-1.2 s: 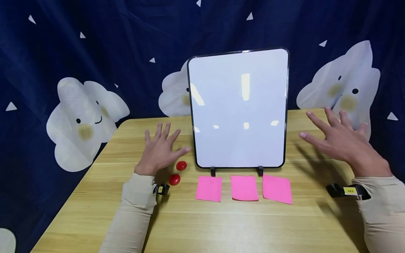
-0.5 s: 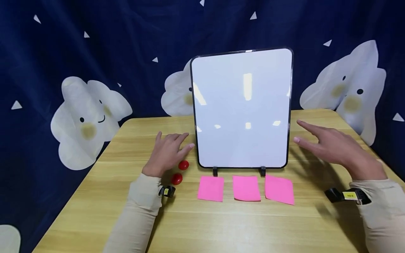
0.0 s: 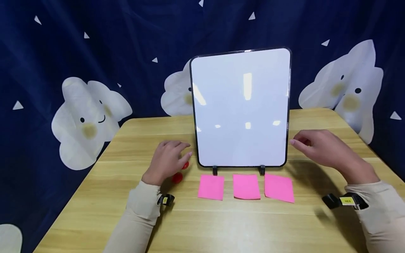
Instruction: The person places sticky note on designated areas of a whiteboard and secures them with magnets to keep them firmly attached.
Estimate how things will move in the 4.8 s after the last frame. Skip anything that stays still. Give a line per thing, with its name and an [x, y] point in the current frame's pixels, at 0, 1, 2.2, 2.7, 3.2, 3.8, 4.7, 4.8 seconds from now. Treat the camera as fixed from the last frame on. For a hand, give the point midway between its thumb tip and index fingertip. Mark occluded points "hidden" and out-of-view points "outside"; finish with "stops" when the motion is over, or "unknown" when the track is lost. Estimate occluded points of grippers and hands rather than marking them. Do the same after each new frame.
left hand: [189, 150] [185, 159] [179, 164] [180, 169] [180, 171] stops
right hand: [292, 144] [283, 173] [281, 187] [282, 186] [283, 186] [283, 183] [283, 175] [283, 175]

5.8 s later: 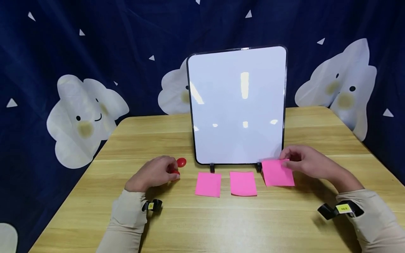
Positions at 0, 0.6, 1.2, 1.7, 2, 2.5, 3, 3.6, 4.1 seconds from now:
pink sticky note: [278, 173] [273, 162] [274, 156] [272, 148] [274, 142] [273, 136] [271, 132] [272, 130] [270, 127]
right hand: [281, 163] [279, 155] [280, 148] [279, 142] [281, 134] [280, 127] [281, 123] stops

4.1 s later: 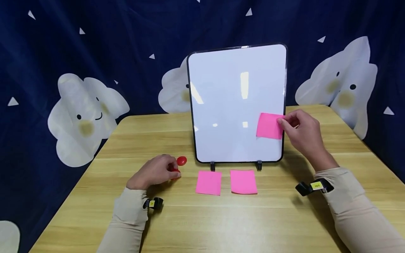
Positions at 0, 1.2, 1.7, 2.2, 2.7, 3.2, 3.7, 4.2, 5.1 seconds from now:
round red magnet: [176, 171] [176, 173] [175, 174] [176, 172] [179, 165] [186, 160] [191, 156] [203, 150] [219, 141]
left hand: [176, 175] [176, 175] [176, 178] [177, 175] [181, 168] [186, 162] [193, 159] [204, 154] [221, 144]

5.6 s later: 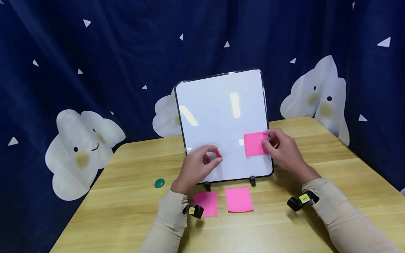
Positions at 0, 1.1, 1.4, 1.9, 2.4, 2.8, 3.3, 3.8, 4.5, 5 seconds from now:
round red magnet: [218, 154] [232, 147] [236, 147] [239, 144] [240, 140] [242, 135] [247, 135] [251, 133] [255, 131] [256, 129]
left hand: [219, 156] [233, 150] [238, 148] [241, 146] [244, 140] [245, 135] [250, 135] [252, 135] [256, 132] [256, 129]

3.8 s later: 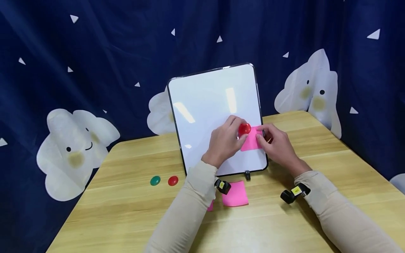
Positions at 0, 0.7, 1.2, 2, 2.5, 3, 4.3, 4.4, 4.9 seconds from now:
left hand: [246, 130] [249, 128] [250, 125] [250, 125] [237, 133] [231, 146] [211, 160] [207, 159] [189, 163]
right hand: [257, 133] [257, 131] [257, 130] [257, 130] [257, 131] [258, 131] [243, 145] [239, 149] [227, 162]

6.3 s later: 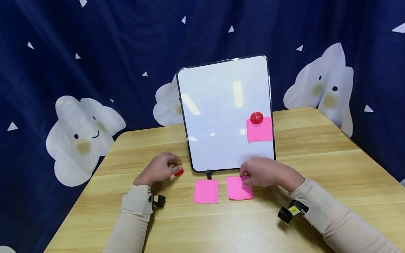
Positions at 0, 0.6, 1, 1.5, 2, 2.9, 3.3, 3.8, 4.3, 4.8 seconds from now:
pink sticky note: [240, 188] [240, 188] [239, 189] [240, 192] [241, 190] [239, 186] [239, 185] [238, 181] [237, 176] [235, 166]
right hand: [243, 184] [245, 185] [245, 184] [244, 183] [245, 181] [243, 177] [244, 176] [243, 172] [241, 168] [241, 159]

